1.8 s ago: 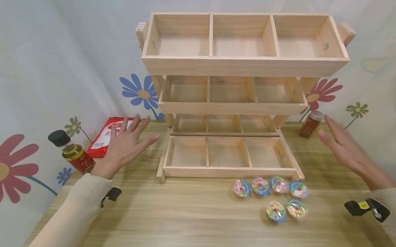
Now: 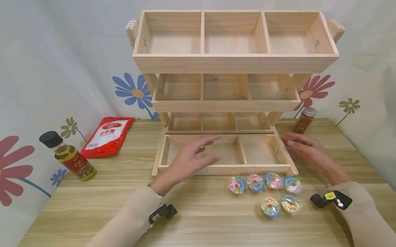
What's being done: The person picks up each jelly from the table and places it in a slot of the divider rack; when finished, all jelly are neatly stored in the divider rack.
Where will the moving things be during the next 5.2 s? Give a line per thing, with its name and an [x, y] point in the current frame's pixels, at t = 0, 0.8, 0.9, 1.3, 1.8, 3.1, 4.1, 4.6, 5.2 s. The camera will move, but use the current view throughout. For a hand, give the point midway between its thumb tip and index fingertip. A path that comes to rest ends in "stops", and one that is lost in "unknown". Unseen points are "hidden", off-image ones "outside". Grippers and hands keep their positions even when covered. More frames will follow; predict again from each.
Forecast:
pink jelly cup: [237, 185] [237, 185] [237, 185] [237, 185] [237, 185] [243, 172] [261, 150] [263, 145] [270, 144]
left hand: [216, 146] [235, 171] [236, 173] [237, 179] [236, 182] [241, 173] [259, 150] [261, 145] [266, 143]

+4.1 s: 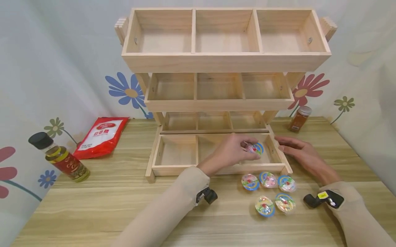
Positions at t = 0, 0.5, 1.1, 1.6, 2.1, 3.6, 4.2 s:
pink jelly cup: [256, 149] [258, 145] [265, 143] [265, 143] [265, 144] stops
left hand: [253, 150] [256, 144] [261, 142] [263, 143] [262, 145] [256, 142] [251, 158]

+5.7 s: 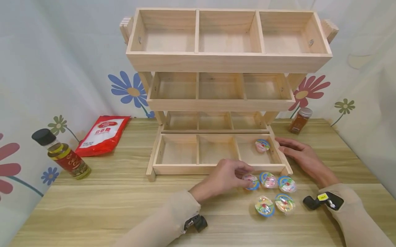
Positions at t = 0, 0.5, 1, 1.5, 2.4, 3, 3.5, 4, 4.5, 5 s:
pink jelly cup: [251, 183] [251, 182] [252, 184] [252, 185] [255, 175] [263, 159] [267, 152] [266, 149] [269, 150] [271, 152]
left hand: [248, 177] [247, 179] [247, 182] [248, 185] [251, 175] [260, 160] [265, 152] [264, 148] [266, 150] [266, 152]

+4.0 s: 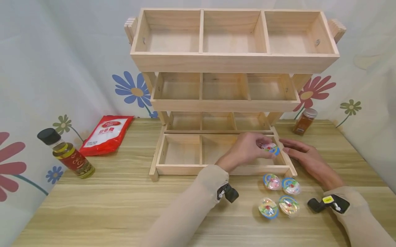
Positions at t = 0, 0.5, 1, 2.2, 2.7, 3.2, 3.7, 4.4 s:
pink jelly cup: [270, 150] [274, 151] [275, 153] [271, 158] stops
left hand: [268, 149] [270, 151] [270, 153] [266, 157] [266, 157] [267, 156] [263, 156] [266, 172]

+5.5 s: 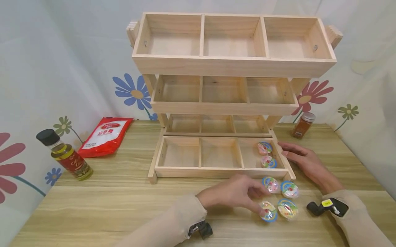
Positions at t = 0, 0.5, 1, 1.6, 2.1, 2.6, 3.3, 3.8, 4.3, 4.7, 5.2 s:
yellow jelly cup: [268, 211] [268, 212] [268, 212] [267, 213] [265, 199] [254, 172] [234, 145] [231, 137] [230, 139] [229, 143] [230, 145]
left hand: [261, 202] [260, 206] [261, 209] [261, 210] [258, 197] [248, 171] [229, 145] [225, 138] [224, 139] [224, 143] [225, 145]

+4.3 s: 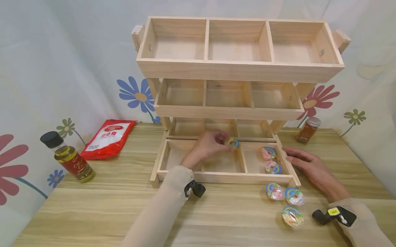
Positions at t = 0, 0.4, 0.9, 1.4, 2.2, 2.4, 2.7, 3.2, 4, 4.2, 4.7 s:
yellow jelly cup: [233, 143] [233, 147] [234, 149] [233, 150] stops
left hand: [227, 143] [227, 147] [228, 149] [228, 150] [228, 151] [228, 151] [227, 151] [231, 147] [269, 176] [278, 186] [292, 204]

